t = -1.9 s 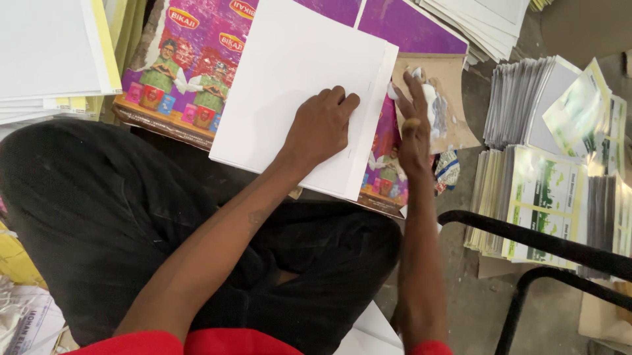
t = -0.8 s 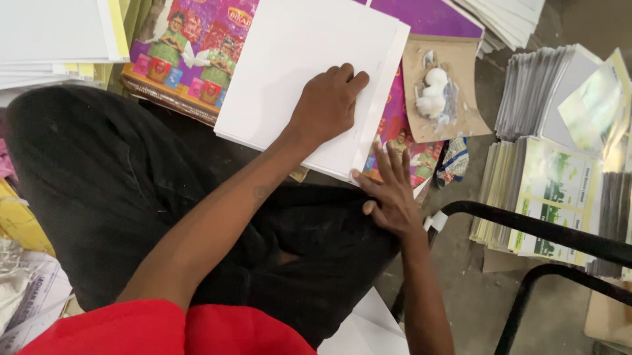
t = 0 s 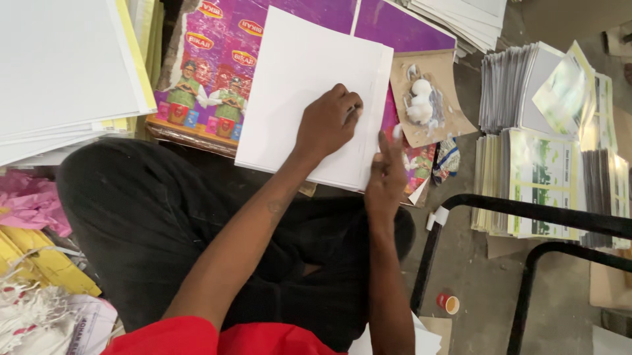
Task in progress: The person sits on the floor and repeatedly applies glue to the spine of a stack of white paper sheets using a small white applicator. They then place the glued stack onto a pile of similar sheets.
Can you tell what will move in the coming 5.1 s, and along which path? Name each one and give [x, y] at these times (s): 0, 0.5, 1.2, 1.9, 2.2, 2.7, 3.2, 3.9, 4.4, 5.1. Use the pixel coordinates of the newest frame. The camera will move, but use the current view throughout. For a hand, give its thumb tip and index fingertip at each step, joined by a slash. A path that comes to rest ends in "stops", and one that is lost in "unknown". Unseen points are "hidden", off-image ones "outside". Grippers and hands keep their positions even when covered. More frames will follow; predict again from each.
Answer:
left hand: [359, 111]/[357, 110] [379, 121]/[356, 114] [367, 121]/[358, 117] [365, 122]/[351, 122] [361, 123]/[351, 110] [358, 120]/[359, 111] [354, 122]/[353, 118] [352, 118]/[351, 114] [351, 111]/[351, 110] [290, 92]/[293, 83]
right hand: [379, 155]/[389, 131] [376, 159]/[391, 133] [381, 149]/[403, 128] [372, 131]/[412, 102] [370, 98]/[413, 65] [378, 51]/[415, 16] [361, 139]/[412, 99] [371, 110]/[385, 74] [392, 81]/[414, 50] [379, 127]/[402, 108]

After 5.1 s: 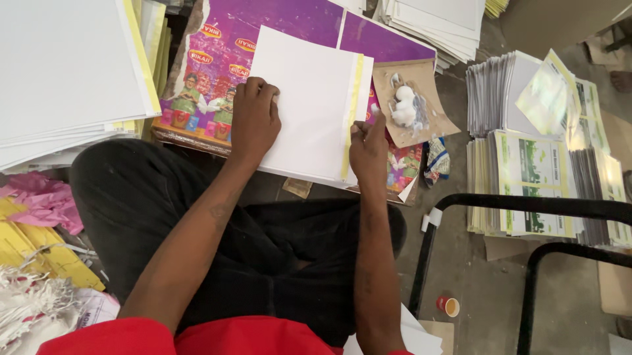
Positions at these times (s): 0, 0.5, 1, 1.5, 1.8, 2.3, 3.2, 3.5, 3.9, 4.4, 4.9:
white paper sheet with yellow edge: [304, 105] [302, 91] [188, 69] [45, 41] stops
white paper sheet with yellow edge: hidden hidden [299, 108] [299, 108] [307, 107] [308, 111] [306, 107] [295, 103] [294, 105] [291, 106] [287, 104]
stack of white paper sheets: [309, 108] [309, 108] [309, 108] [309, 108] [308, 109] [308, 114] [306, 109] [294, 105] [292, 107] stops
left hand: [273, 101]/[275, 93] [236, 74]/[227, 59] unknown
right hand: [355, 129]/[374, 110] [332, 123]/[377, 87] [353, 130]/[400, 112] [364, 151]/[387, 143] [362, 151]/[387, 145] [353, 155]/[383, 146] [348, 153]/[370, 141] [340, 147]/[361, 131] [336, 149]/[358, 132] [334, 151]/[357, 131] [373, 104]/[392, 55]

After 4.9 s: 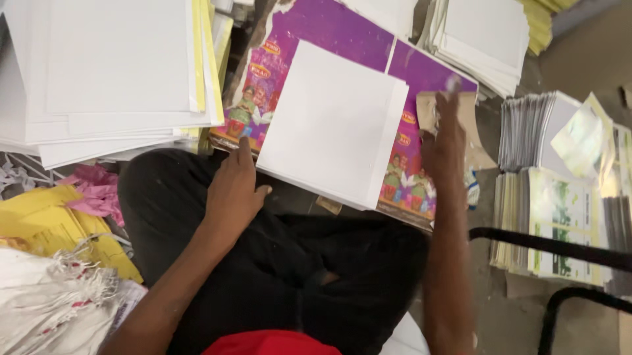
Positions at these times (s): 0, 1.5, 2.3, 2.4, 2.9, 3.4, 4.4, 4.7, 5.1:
white paper sheet with yellow edge: [332, 123] [332, 123] [333, 130] [333, 129] [336, 127] [344, 126] [345, 124] [352, 120] [352, 120]
left hand: [268, 187]/[244, 137] [258, 145]/[264, 116] [301, 45]/[312, 44] [302, 46]/[311, 44] [306, 42]/[313, 41] [345, 123]/[367, 107] [290, 94]/[280, 122] [305, 94]/[293, 78] [358, 134]/[366, 106]
right hand: [420, 131]/[448, 87] [423, 99]/[435, 62] [385, 133]/[419, 105] [385, 133]/[418, 105] [384, 138]/[409, 109] [384, 139]/[405, 112] [378, 153]/[418, 132] [414, 163]/[443, 139] [474, 166]/[470, 134]

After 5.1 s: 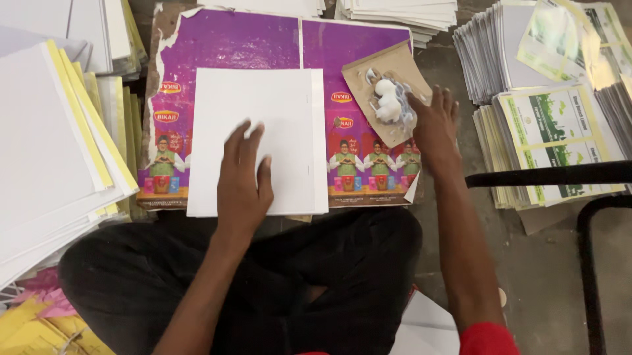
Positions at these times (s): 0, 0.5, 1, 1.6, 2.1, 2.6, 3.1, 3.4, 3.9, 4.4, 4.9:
left hand: [265, 158]/[258, 128] [241, 211]/[242, 189] [287, 133]/[293, 116] [295, 129]/[298, 116] [294, 131]/[296, 116] [292, 133]/[296, 115] [291, 134]/[294, 116] [291, 133]/[295, 117] [296, 128]/[296, 116] [322, 131]/[300, 121] [320, 134]/[301, 121]
right hand: [427, 125]/[409, 94] [424, 123]/[410, 109] [366, 135]/[359, 123] [336, 77]/[327, 69] [343, 67]/[329, 60] [338, 86]/[329, 95] [337, 164]/[320, 152] [332, 210]/[321, 191] [345, 175]/[352, 144] [325, 168]/[340, 137] [329, 165]/[353, 133]

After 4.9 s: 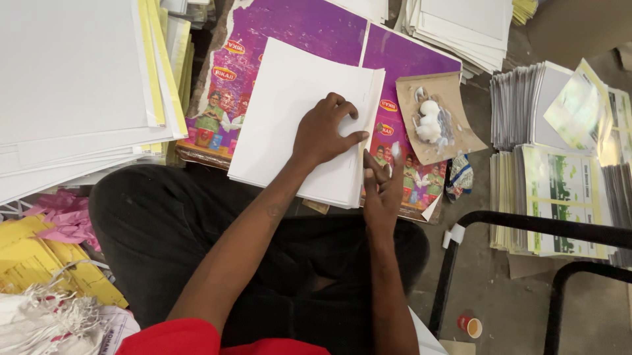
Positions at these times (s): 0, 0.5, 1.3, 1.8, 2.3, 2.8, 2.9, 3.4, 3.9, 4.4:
white paper sheet with yellow edge: [306, 123] [303, 120] [301, 123] [302, 120] [300, 119] [308, 122] [308, 122] [320, 124] [318, 124] [307, 124]
left hand: [367, 137]/[351, 119] [363, 138]/[347, 134] [353, 139]/[348, 112] [351, 138]/[350, 124] [349, 137]/[347, 125] [333, 110]/[324, 85] [301, 110]/[271, 76] [277, 116]/[260, 109] [273, 116]/[258, 112] [259, 111]/[250, 114]
right hand: [369, 169]/[399, 146] [355, 158]/[389, 130] [363, 99]/[417, 60] [366, 94]/[405, 56] [342, 184]/[384, 147] [380, 208]/[405, 197] [390, 212]/[411, 201] [386, 205]/[425, 196] [385, 206]/[421, 195] [390, 209]/[415, 195]

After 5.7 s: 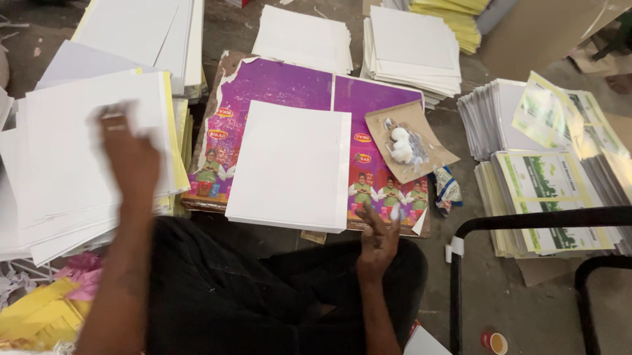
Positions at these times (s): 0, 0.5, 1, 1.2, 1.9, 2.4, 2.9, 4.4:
white paper sheet with yellow edge: [99, 148] [98, 127] stops
white paper sheet with yellow edge: [292, 165] [279, 161] [276, 157] [277, 158] [273, 158] stops
left hand: [153, 138]/[139, 115] [314, 153]/[317, 147] [314, 158]/[317, 146] [315, 158]/[318, 145] [309, 160]/[314, 146] [309, 159]/[314, 149] [312, 154]/[313, 150] [320, 164]/[309, 164]
right hand: [367, 226]/[395, 204] [375, 183]/[375, 156] [345, 119]/[339, 104] [344, 122]/[337, 108] [346, 193]/[324, 181] [334, 259]/[318, 231] [332, 185]/[346, 161] [327, 176]/[349, 146]

